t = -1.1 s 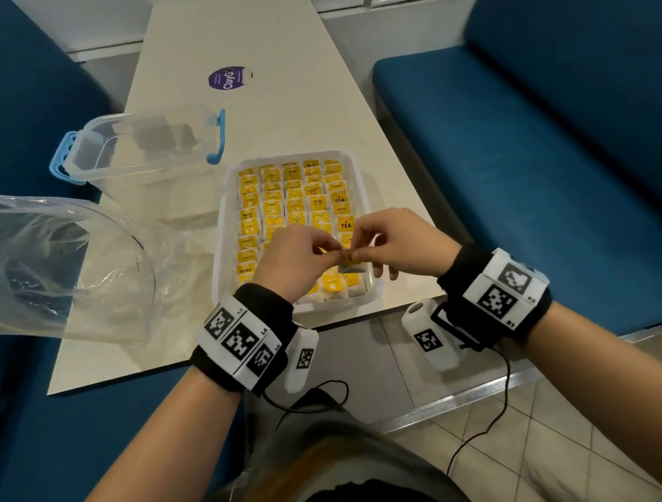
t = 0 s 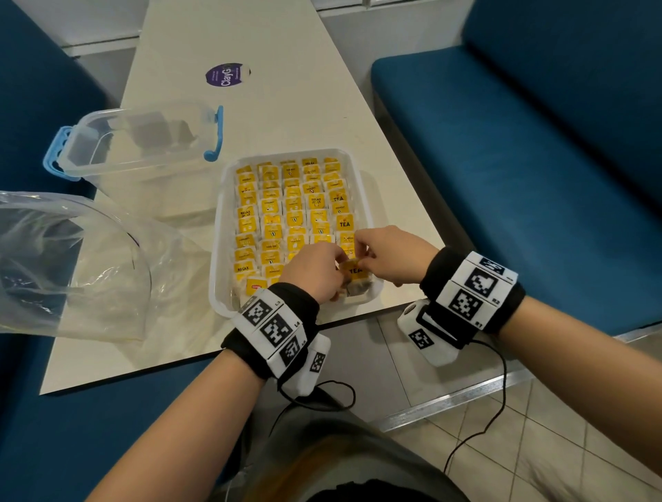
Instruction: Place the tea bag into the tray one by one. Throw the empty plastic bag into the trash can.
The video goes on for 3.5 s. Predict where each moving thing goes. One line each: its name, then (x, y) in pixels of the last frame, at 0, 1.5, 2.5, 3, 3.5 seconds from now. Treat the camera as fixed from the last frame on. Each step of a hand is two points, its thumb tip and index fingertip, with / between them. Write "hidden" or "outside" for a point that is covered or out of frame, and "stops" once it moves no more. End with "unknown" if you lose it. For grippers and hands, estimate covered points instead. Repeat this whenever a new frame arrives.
clear plastic zip bag: (78, 264) (58, 250) (274, 66) (619, 158) (554, 267)
left hand: (342, 266)/(350, 264) outside/(5, 232) (296, 25)/outside (505, 209)/(600, 156) (579, 294)/(605, 262)
right hand: (360, 256)/(359, 259) (116, 243)/(112, 231) (312, 205)/outside outside/(597, 84) (534, 270)/(536, 246)

